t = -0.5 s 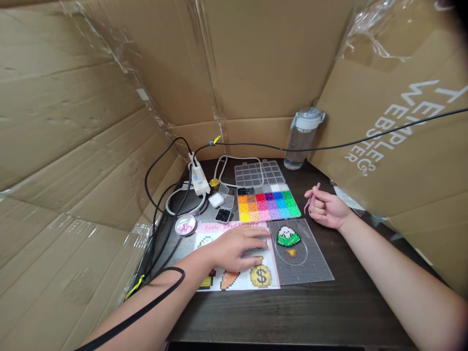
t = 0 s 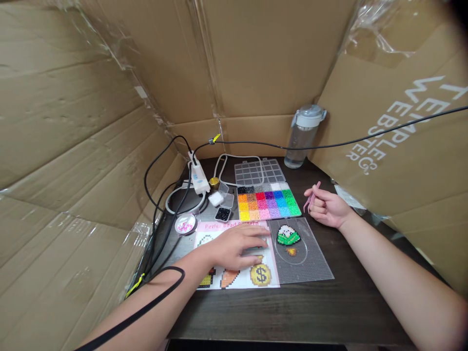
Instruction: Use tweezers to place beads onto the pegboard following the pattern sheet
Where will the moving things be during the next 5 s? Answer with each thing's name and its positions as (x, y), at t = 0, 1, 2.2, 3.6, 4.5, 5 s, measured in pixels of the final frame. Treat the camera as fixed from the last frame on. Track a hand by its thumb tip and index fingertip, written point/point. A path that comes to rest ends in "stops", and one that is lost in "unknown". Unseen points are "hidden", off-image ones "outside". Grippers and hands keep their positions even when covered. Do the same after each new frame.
pink tweezers: (312, 196) (310, 193) (261, 189) (263, 196) (310, 212) (318, 253)
left hand: (260, 263)/(269, 251) (260, 263)/(269, 251) (262, 260)/(270, 251) (262, 260)/(268, 251) (261, 257)/(269, 251) (263, 254)/(271, 248)
right hand: (310, 188)/(307, 195) (312, 185)/(305, 190) (257, 190)/(254, 192) (258, 197)/(254, 198) (316, 214)/(314, 211) (319, 255)/(311, 253)

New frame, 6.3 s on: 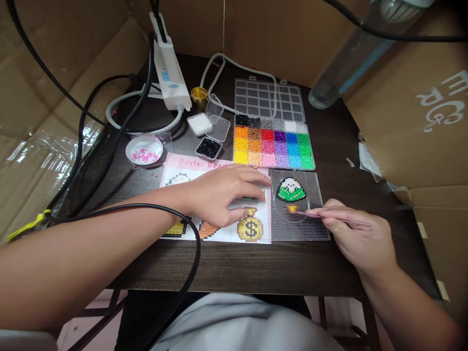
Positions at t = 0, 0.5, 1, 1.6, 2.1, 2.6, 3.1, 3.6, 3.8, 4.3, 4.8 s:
left hand: (247, 209)/(265, 205) (245, 209)/(268, 203) (246, 209)/(266, 204) (243, 208)/(265, 205) (242, 207)/(265, 206) (245, 200)/(268, 205) (242, 198)/(268, 205) (243, 199)/(267, 205) (244, 199)/(266, 205) (243, 210)/(266, 206) (244, 209)/(267, 204)

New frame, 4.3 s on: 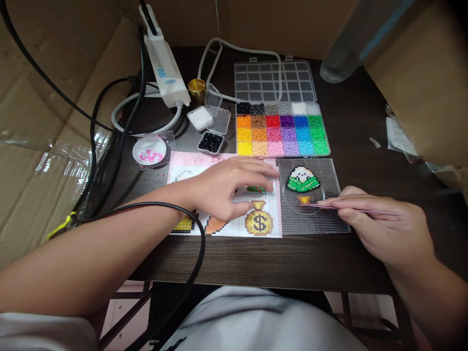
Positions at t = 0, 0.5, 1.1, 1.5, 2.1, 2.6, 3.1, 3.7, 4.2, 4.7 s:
pink tweezers: (350, 209) (350, 207) (349, 206) (350, 207) (347, 207) (347, 207) (349, 205) (349, 205) (380, 187) (443, 67)
right hand: (333, 207)/(325, 204) (332, 207)/(326, 202) (330, 207)/(326, 201) (329, 206)/(325, 200) (330, 205)/(321, 201) (328, 206)/(319, 202) (332, 205)/(325, 201) (331, 205)/(325, 200) (374, 185)/(364, 180) (455, 44)/(403, 71)

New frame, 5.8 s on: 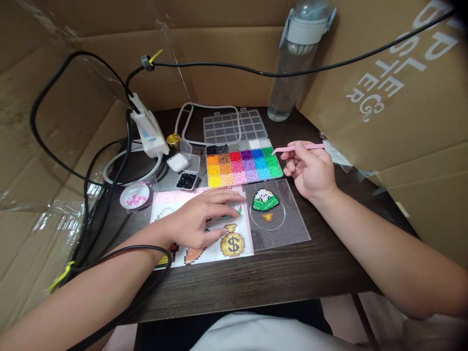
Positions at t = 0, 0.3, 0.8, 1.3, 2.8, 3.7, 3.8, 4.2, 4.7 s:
pink tweezers: (299, 147) (293, 150) (292, 152) (291, 152) (286, 153) (246, 153) (243, 158) (237, 152) (237, 153)
right hand: (293, 139)/(289, 147) (285, 144)/(282, 149) (283, 147)/(280, 152) (281, 148)/(278, 154) (277, 148)/(273, 157) (236, 157)/(235, 158) (233, 159)/(231, 161) (227, 152)/(228, 155) (229, 154)/(226, 157)

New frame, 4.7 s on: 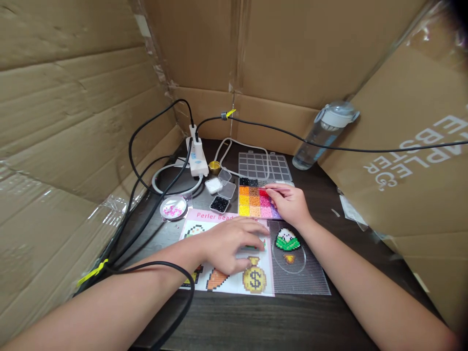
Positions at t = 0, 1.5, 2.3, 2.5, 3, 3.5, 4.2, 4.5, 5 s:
pink tweezers: (273, 189) (275, 189) (329, 271) (330, 273) (330, 277) stops
left hand: (248, 265)/(264, 256) (250, 264)/(265, 256) (255, 259)/(268, 252) stops
right hand: (266, 188)/(261, 190) (270, 188)/(265, 188) (325, 270)/(320, 268) (320, 272)/(315, 267) (317, 272)/(310, 265) stops

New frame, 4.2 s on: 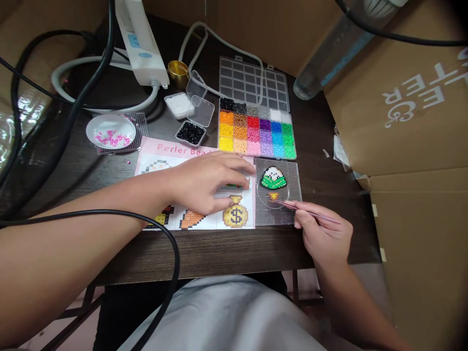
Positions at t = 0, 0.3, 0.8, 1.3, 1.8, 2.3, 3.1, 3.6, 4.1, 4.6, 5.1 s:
pink tweezers: (307, 212) (306, 212) (307, 213) (345, 142) (260, 121) (259, 120) (264, 122) (331, 165) (308, 200) stops
right hand: (295, 208)/(290, 205) (294, 209)/(289, 205) (295, 209)/(289, 203) (327, 143)/(318, 140) (252, 114)/(246, 118) (249, 116)/(243, 119) (256, 111)/(250, 116) (319, 162)/(311, 162) (299, 197)/(289, 199) (294, 199)/(287, 200) (294, 200)/(286, 200)

